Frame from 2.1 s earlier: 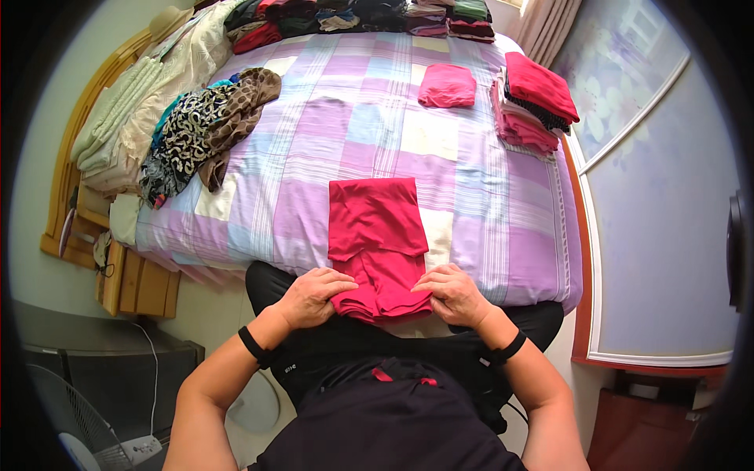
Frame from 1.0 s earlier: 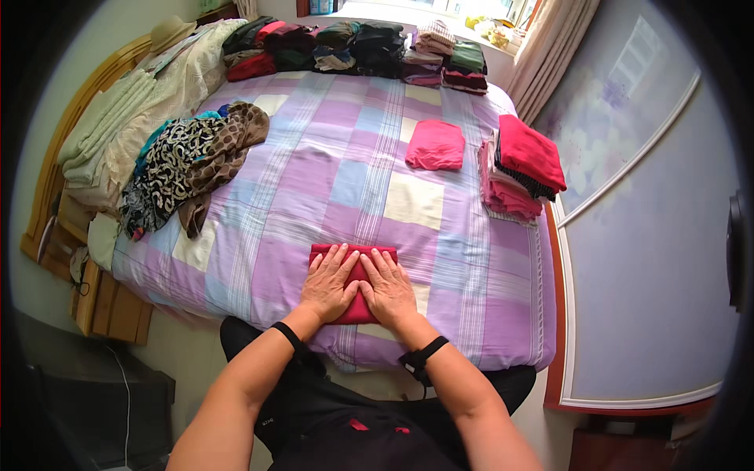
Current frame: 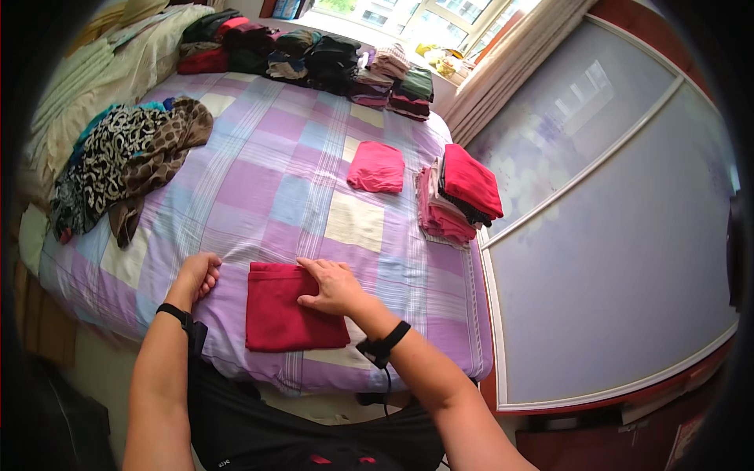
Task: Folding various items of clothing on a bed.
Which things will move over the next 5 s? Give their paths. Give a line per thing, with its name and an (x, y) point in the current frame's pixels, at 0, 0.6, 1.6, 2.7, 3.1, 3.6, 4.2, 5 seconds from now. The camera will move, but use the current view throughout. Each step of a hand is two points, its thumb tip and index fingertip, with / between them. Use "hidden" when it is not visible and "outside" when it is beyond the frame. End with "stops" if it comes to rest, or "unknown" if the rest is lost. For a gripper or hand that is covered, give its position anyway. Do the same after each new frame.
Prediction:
dark red garment: (295, 306) (304, 312) (343, 296) (342, 289) stops
pink shorts: (376, 167) (376, 167) (376, 167) (371, 164) (332, 152) (329, 151) (350, 163) (355, 170)
right hand: (302, 296)/(302, 257) (320, 300)/(329, 281) (363, 292)/(376, 287) (382, 163)/(386, 164) (305, 170)/(308, 167) (312, 160)/(322, 157) (402, 174)/(398, 175) (407, 183)/(404, 183)

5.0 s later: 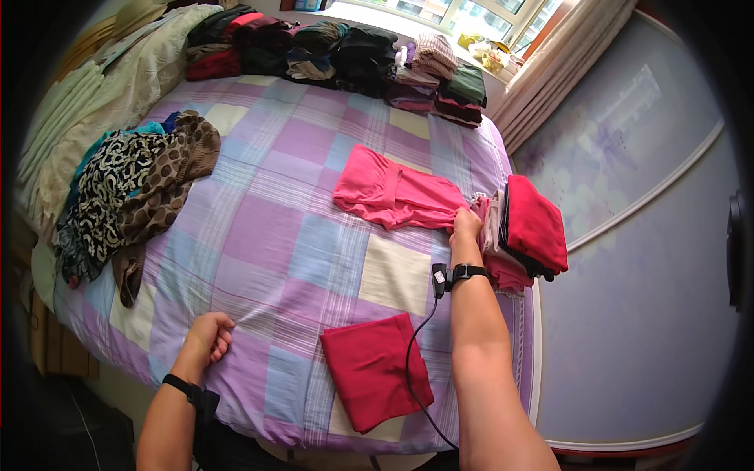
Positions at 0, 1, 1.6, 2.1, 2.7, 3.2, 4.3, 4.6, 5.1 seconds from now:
dark red garment: (376, 370) (376, 370) (376, 370) (376, 370) (376, 370) (372, 377) (495, 336) (498, 342) (498, 342)
pink shorts: (398, 193) (374, 179) (445, 153) (408, 195) (406, 205) stops
right hand: (460, 210)/(455, 207) (348, 201)/(355, 172) (464, 143)/(463, 138) (390, 227)/(400, 199) (421, 349)/(432, 335) (400, 375)/(398, 362) (510, 345)/(507, 343) (509, 367)/(525, 362) (354, 364)/(352, 361)

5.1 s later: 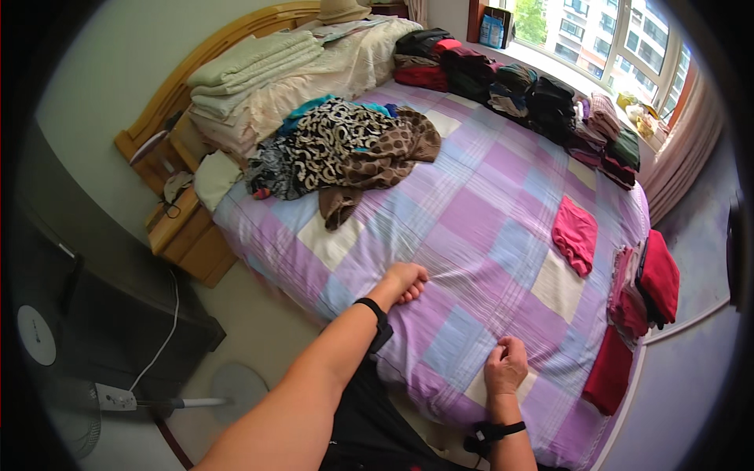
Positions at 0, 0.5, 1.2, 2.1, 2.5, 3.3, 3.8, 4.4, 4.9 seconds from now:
brown polka-dot garment: (389, 155) (389, 155) (420, 193) (429, 253) stops
black and cream swirl-patterned garment: (330, 139) (330, 139) (330, 139) (343, 132) (382, 182) (395, 197) (403, 207) stops
turquoise garment: (302, 114) (302, 114) (302, 114) (302, 114) (341, 129) (385, 173) (414, 207) (402, 166) (402, 166)
grey and black striped garment: (271, 171) (271, 171) (271, 171) (271, 171) (271, 171) (325, 205) (313, 211) stops
multicolored patterned garment: hidden hidden hidden hidden hidden (270, 166) (270, 166) (270, 166) (292, 167)
green dotted garment: hidden hidden hidden hidden hidden (318, 134) (318, 134) (318, 134) (336, 142)
left hand: (425, 274)/(417, 283) (391, 228)/(387, 228) (442, 367)/(449, 364) (319, 166)/(301, 147) (391, 236)/(403, 225) (420, 245)/(424, 233) (421, 276)/(431, 265) (322, 156)/(317, 147) (365, 197)/(370, 188)
right hand: (502, 347)/(502, 344) (501, 343)/(503, 340) (502, 347)/(505, 346) (503, 352)/(505, 350) (508, 353)/(510, 351) (512, 355)/(514, 352) (511, 352)/(512, 350) (507, 350)/(509, 348) (515, 357)/(516, 354)

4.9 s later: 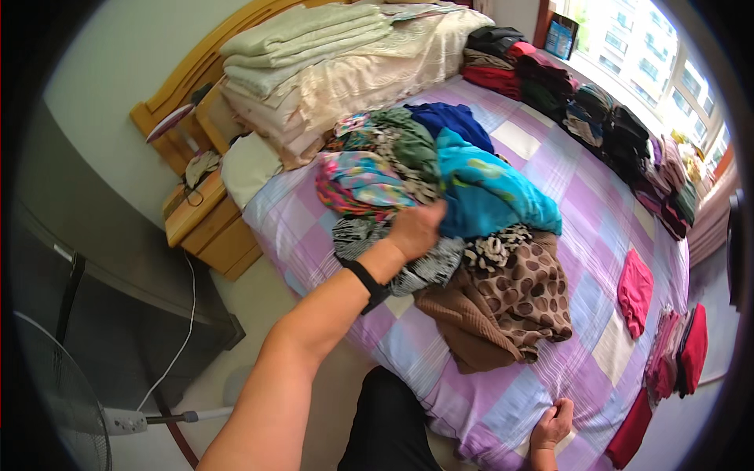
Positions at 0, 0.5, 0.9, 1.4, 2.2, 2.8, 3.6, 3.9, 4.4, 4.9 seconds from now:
dark red garment: (629, 429) (629, 429) (629, 429) (629, 429) (629, 429) (629, 429) (628, 424) (626, 427) (615, 429) (607, 426)
grey and black striped garment: (406, 259) (406, 259) (397, 237) (382, 247) stops
multicolored patterned garment: (363, 186) (355, 192) (339, 171) (361, 193) (363, 185) stops
left hand: (434, 221)/(440, 212) (438, 233)/(444, 219) (392, 157)/(388, 156) (396, 242)/(385, 206) (487, 396)/(488, 349) (482, 398)/(483, 354) (476, 407)/(477, 365) (469, 420)/(473, 375) (454, 414)/(454, 371) (432, 400)/(434, 359)
right hand: (554, 409)/(556, 407) (555, 407)/(557, 404) (551, 403)/(553, 401) (550, 400)/(551, 398) (560, 448)/(558, 444) (609, 444)/(604, 441) (615, 442)/(614, 439) (609, 452)/(610, 449) (597, 450)/(597, 449) (596, 445)/(588, 445)

